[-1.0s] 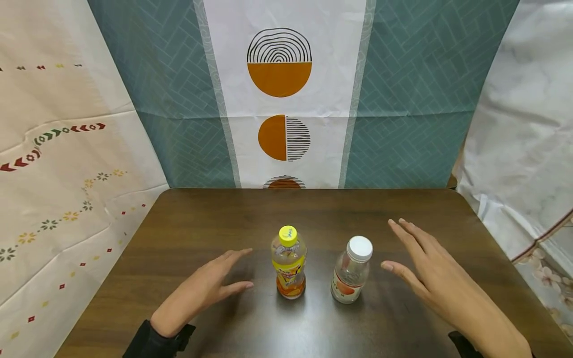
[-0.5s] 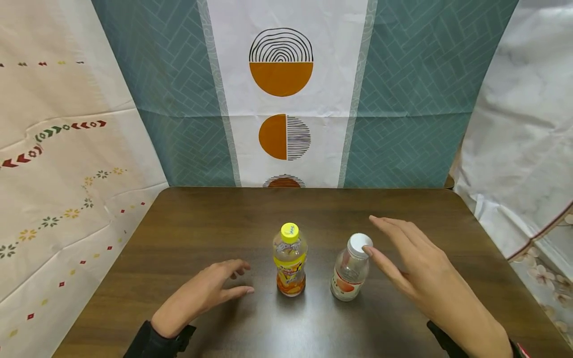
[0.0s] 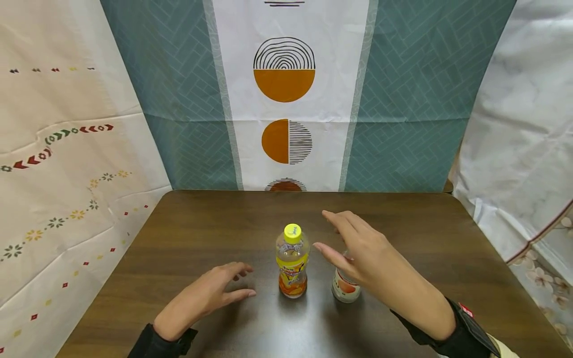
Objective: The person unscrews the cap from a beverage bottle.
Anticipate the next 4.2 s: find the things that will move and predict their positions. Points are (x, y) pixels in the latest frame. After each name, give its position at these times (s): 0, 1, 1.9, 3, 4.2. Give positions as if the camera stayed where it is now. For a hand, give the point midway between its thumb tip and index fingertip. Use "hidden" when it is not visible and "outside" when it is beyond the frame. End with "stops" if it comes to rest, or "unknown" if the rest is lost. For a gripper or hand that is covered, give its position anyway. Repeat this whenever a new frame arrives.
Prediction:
clear plastic bottle with yellow and orange label: (293, 266) (293, 266) (293, 269) (281, 285) (282, 268)
yellow bottle cap: (293, 233) (293, 233) (299, 232) (294, 251) (312, 232)
left hand: (251, 283) (252, 284) (264, 273) (283, 289) (281, 278)
right hand: (317, 232) (285, 237) (293, 240) (288, 265) (304, 237)

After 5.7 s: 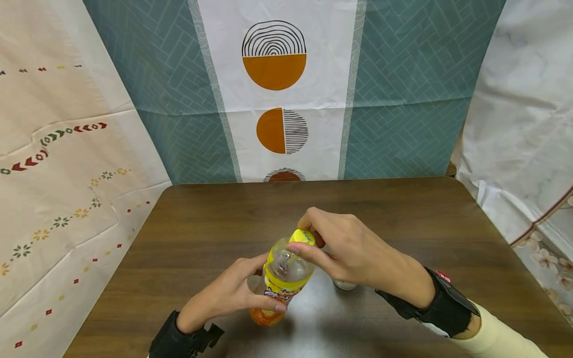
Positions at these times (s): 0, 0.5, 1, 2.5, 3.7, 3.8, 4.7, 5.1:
right hand: (295, 246) (295, 253) (304, 235) (299, 240) (297, 256) (296, 252) (303, 245) (301, 243)

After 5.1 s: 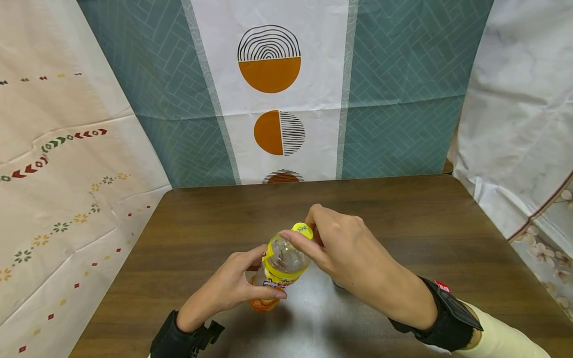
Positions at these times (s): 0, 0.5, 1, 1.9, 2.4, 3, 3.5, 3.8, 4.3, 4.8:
yellow bottle cap: (303, 231) (301, 232) (300, 235) (300, 244) (298, 232) (302, 230) (304, 229) (303, 229) (304, 229) (303, 235)
right hand: (296, 239) (296, 242) (294, 247) (296, 256) (293, 240) (301, 242) (300, 234) (301, 235) (301, 236) (301, 243)

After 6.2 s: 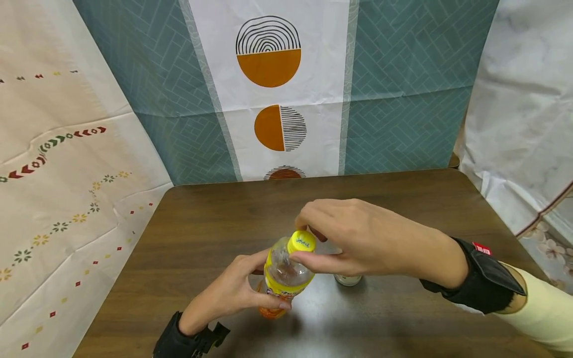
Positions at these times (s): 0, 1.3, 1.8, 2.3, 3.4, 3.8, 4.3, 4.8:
clear plastic bottle with yellow and orange label: (286, 275) (281, 264) (281, 264) (283, 270) (286, 280) (284, 274) (283, 268) (282, 267)
yellow bottle cap: (303, 243) (298, 227) (298, 228) (301, 236) (304, 246) (302, 240) (302, 234) (302, 235)
right hand: (299, 250) (297, 230) (297, 232) (297, 242) (298, 256) (313, 232) (313, 231) (302, 236)

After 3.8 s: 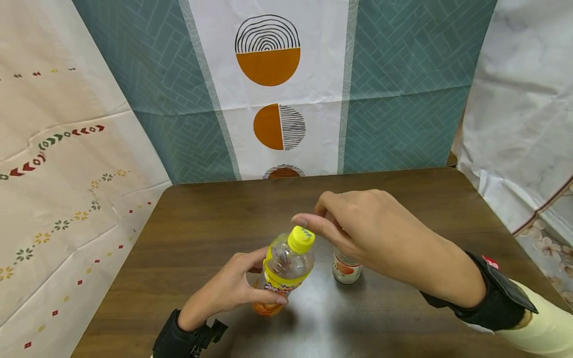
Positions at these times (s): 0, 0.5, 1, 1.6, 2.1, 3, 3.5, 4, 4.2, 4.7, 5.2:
yellow bottle cap: (302, 238) (301, 232) (301, 233) (302, 228) (298, 227) (298, 226) (317, 211) (368, 178) (382, 178) (393, 191) (393, 214)
right hand: (313, 229) (313, 228) (302, 233) (298, 234) (295, 230) (294, 233) (309, 219) (361, 184) (374, 184) (388, 193) (390, 217)

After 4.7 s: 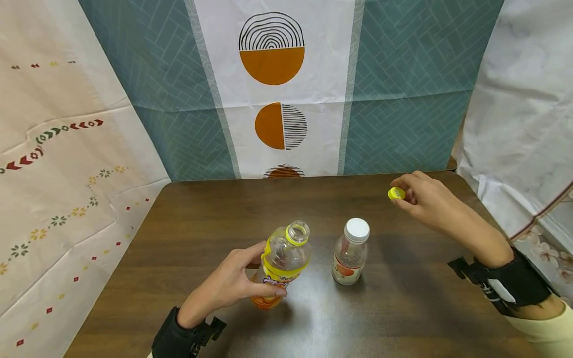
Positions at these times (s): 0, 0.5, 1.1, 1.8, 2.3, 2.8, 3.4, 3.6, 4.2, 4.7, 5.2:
yellow bottle cap: (397, 194) (395, 216) (393, 235) (393, 237) (393, 237) (393, 237) hidden hidden hidden hidden hidden
right hand: (391, 195) (391, 219) (388, 236) (386, 238) (393, 218) (382, 187) (331, 201) (312, 219) (292, 246) (290, 245) (291, 235)

